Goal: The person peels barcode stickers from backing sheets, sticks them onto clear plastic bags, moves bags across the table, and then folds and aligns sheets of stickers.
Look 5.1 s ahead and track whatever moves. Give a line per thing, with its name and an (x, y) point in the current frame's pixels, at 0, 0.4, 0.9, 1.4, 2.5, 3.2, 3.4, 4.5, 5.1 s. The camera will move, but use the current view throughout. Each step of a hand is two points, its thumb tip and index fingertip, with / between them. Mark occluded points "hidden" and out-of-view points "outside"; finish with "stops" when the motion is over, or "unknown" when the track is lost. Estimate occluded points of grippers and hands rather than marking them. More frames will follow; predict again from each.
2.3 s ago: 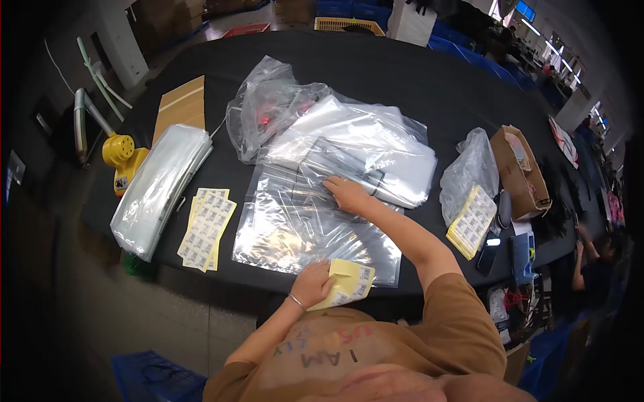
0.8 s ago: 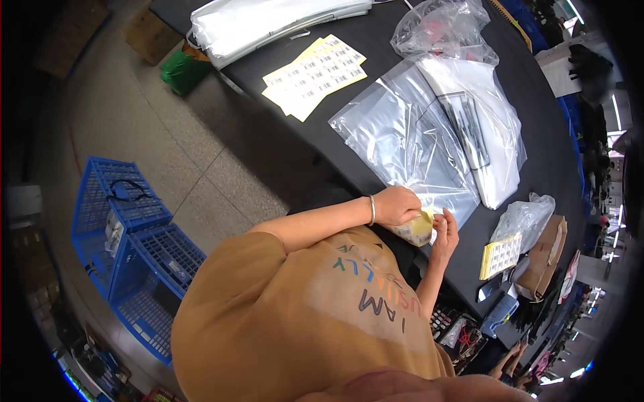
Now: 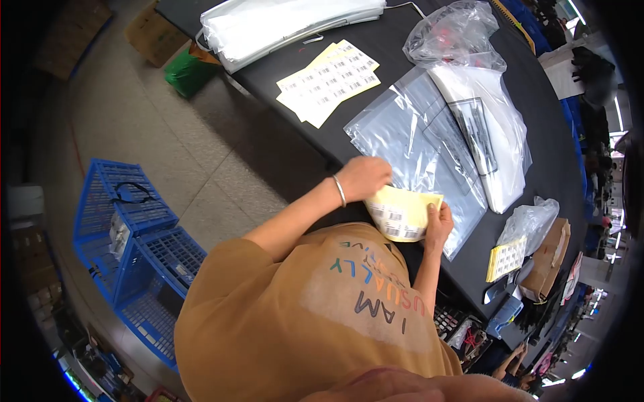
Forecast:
left hand: (388, 180)/(385, 179) (295, 91)/(292, 92) (290, 95)/(285, 92) (311, 87)/(308, 83) (360, 67)/(356, 58) (327, 81)/(323, 70) (328, 81)/(323, 69) (287, 90)/(273, 79) (287, 90)/(278, 82)

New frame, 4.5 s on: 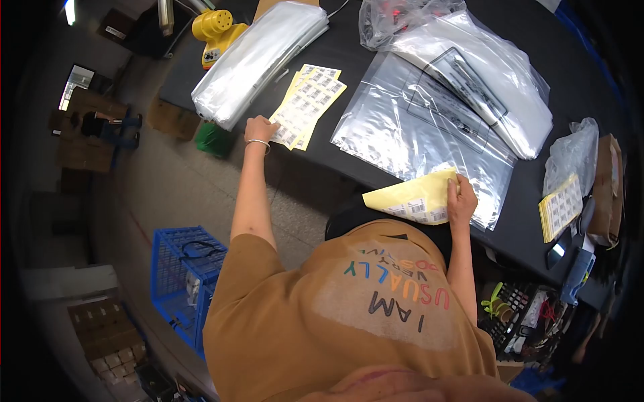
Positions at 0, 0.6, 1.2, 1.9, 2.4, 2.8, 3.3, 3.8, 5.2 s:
full barcode sticker sheet: (309, 106) (308, 106) (309, 105) (337, 105) (330, 99) (334, 97) (340, 96) stops
full barcode sticker sheet: (318, 72) (318, 72) (318, 72) (318, 72) (318, 72) (318, 72) (294, 104) (296, 103) (298, 98)
left hand: (278, 127)/(264, 123) (278, 127)/(269, 124) (279, 125)/(271, 124) (303, 117)/(304, 115) (299, 115)/(300, 110) (310, 116)/(309, 109) (272, 125)/(259, 122) (267, 119)/(265, 118) (291, 106)/(282, 103)

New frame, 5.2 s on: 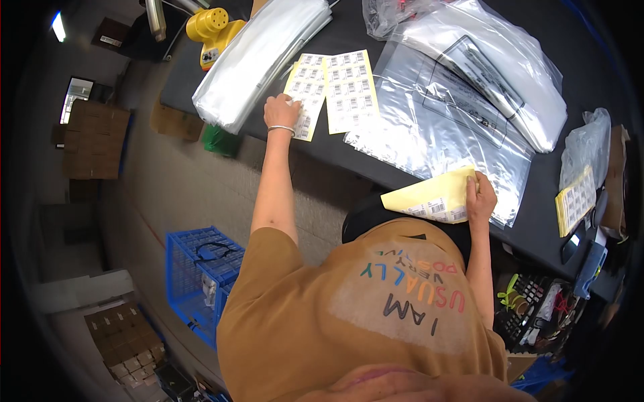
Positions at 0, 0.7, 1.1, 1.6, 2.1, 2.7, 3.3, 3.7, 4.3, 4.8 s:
full barcode sticker sheet: (306, 94) (311, 94) (313, 95) (305, 95) (302, 91) (280, 61) (284, 70) (283, 75) (295, 97) (305, 95)
left hand: (299, 104)/(290, 101) (312, 76)/(301, 70) (312, 69)/(311, 56) (287, 109)/(271, 104) (288, 119)/(279, 122) (253, 102)/(243, 97) (257, 107)/(242, 101) (257, 113)/(240, 107) (275, 127)/(256, 122) (319, 127)/(304, 112)

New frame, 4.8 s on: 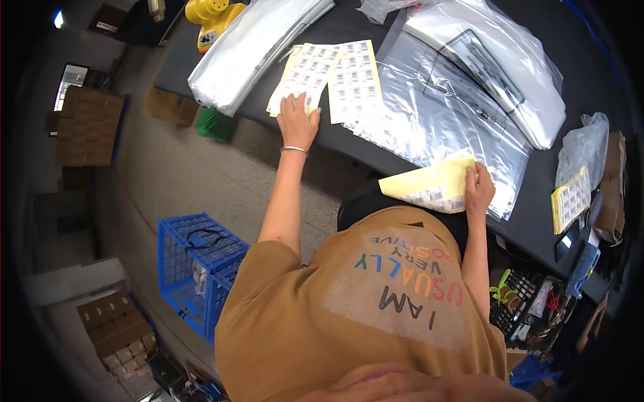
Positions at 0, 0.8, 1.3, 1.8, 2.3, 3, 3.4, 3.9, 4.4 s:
partly used yellow sticker backing sheet: (432, 186) (432, 186) (438, 191) (445, 181) (444, 173) (439, 185) (440, 182) (428, 189) (432, 187)
full barcode sticker sheet: (305, 78) (290, 75) stops
left hand: (317, 111)/(303, 95) (338, 79)/(336, 62) (438, 184)/(441, 154) (424, 171)/(424, 151) (440, 181)/(440, 175) (448, 183)/(452, 179) (449, 177)/(449, 183) (439, 171)/(439, 180) (443, 175)/(443, 179)
right hand: (472, 169)/(475, 164) (470, 170)/(474, 165) (459, 174)/(460, 168) (489, 170)/(483, 165) (491, 182)/(501, 172) (457, 183)/(463, 179) (455, 184)/(461, 183) (447, 192)/(453, 191) (451, 184)/(456, 181)

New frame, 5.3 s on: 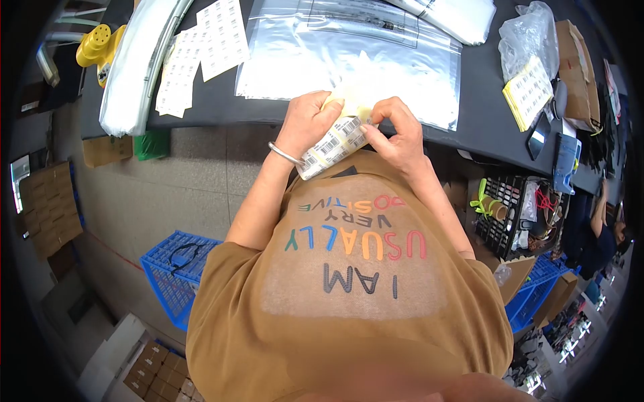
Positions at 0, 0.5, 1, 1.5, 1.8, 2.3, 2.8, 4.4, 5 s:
partly used yellow sticker backing sheet: (342, 126) (339, 117) (372, 123) (374, 121) (375, 121) (371, 123) (360, 142) (367, 118) (362, 118)
clear plastic bag with printed warning: (352, 52) (352, 52) (352, 52) (352, 52) (352, 52) (348, 54) (350, 53) outside outside
left hand: (339, 103)/(333, 113) (336, 92)/(328, 102) (355, 114)/(350, 110) (355, 113)/(350, 109) (355, 112)/(351, 109) (356, 112)/(352, 109) (350, 147)/(342, 146) (349, 115)/(343, 115) (350, 115)/(344, 113)
right hand: (368, 129)/(376, 122) (392, 129)/(397, 126) (433, 47)/(437, 48) (428, 51)/(435, 51) (421, 51)/(436, 48) (432, 52)/(433, 45) (393, 69)/(397, 69) outside outside

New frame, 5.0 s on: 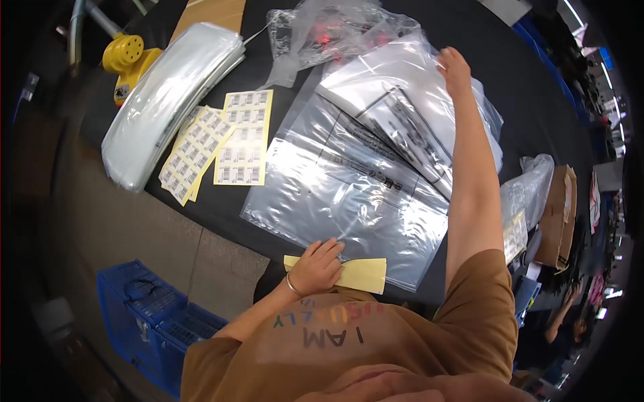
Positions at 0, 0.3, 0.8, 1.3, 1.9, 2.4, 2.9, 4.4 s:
partly used yellow sticker backing sheet: (350, 273) (349, 272) (353, 254) (366, 261) (393, 256) (376, 257) (367, 266) (349, 252)
clear plastic bag with printed warning: (408, 116) (426, 127) stops
left hand: (340, 267)/(335, 265) (339, 267)/(334, 265) (333, 246)/(326, 245) (352, 246)/(351, 243) (355, 278)/(353, 251) (350, 275)/(353, 263) (355, 278)/(357, 273) (328, 253)/(316, 247)
right hand: (444, 49)/(444, 48) (447, 109)/(454, 91) (425, 227)/(436, 210) (359, 287)/(356, 266) (374, 277)/(378, 264) (369, 278)/(373, 258) (368, 287)/(372, 282) (356, 300)/(358, 298)

